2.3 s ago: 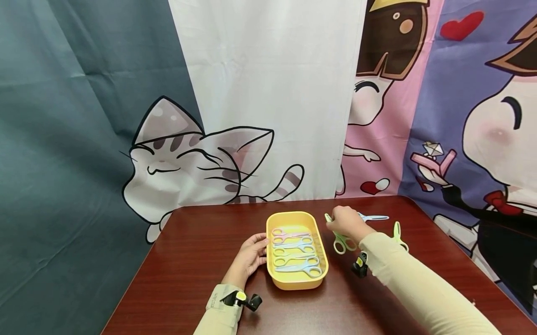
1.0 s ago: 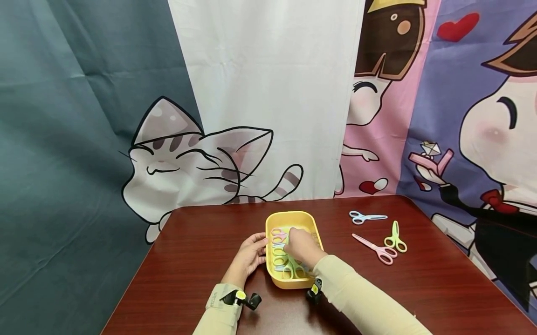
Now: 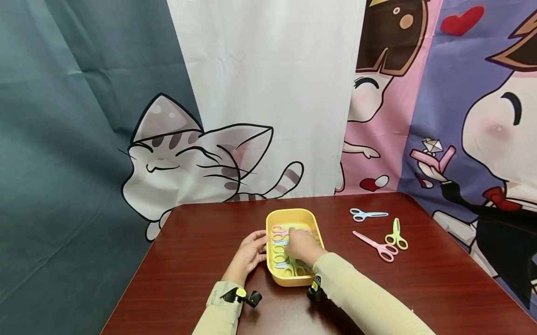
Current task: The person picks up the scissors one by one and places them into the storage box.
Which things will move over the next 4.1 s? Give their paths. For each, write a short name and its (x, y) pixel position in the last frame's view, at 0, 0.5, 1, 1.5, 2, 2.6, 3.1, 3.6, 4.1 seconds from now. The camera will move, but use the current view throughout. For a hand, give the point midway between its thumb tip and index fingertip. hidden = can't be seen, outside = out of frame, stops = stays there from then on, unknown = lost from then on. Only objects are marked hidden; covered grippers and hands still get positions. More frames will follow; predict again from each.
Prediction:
right hand: (287, 244) (290, 259) (289, 259) (292, 258) (297, 264) (297, 265) (294, 253) (346, 209) (396, 225)

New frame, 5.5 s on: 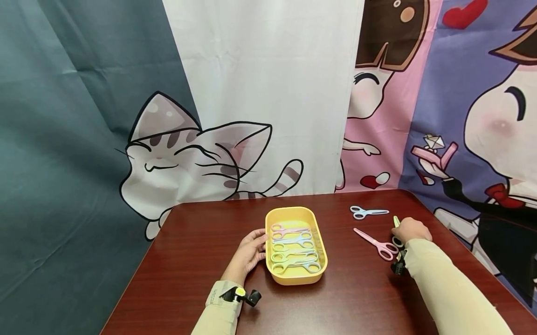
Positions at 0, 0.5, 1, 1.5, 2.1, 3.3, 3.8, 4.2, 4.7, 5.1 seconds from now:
light blue scissors: (367, 212) (367, 212) (367, 212) (363, 212) (361, 212) (314, 207) (299, 218) (287, 226) (287, 232) (291, 235)
right hand: (402, 235) (402, 233) (384, 216) (369, 215) (369, 217) (319, 212) (305, 226) (293, 233) (295, 235) (292, 230)

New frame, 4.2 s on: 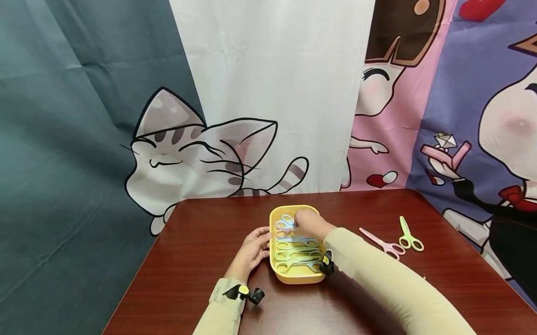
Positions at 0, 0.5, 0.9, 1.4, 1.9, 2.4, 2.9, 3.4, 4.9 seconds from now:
light blue scissors: (291, 225) (292, 232) (295, 234) (298, 238) (298, 239) (300, 239) (302, 239) (302, 239) (293, 240)
right hand: (297, 232) (299, 234) (297, 229) (294, 240) (295, 239) (295, 240) (295, 238) (292, 235) (301, 245)

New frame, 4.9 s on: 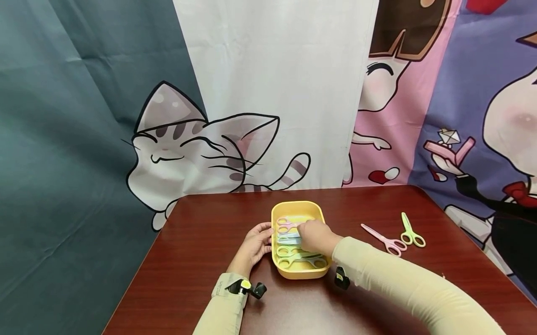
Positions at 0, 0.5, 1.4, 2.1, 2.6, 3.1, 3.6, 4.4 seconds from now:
green scissors: (409, 230) (409, 230) (409, 230) (409, 230) (414, 232) (411, 232) (398, 222) (306, 212)
right hand: (303, 241) (305, 243) (331, 215) (410, 228) (412, 232) (416, 231) (403, 224) (312, 216)

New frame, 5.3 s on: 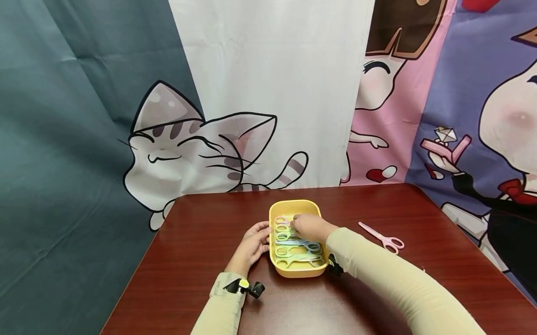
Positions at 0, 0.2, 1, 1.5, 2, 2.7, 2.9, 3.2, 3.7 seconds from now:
pink scissors: (383, 238) (383, 238) (383, 238) (383, 238) (383, 238) (381, 237) (366, 221) (328, 203) (290, 213)
right hand: (295, 235) (294, 236) (292, 235) (312, 211) (368, 226) (381, 237) (365, 221) (332, 205) (296, 215)

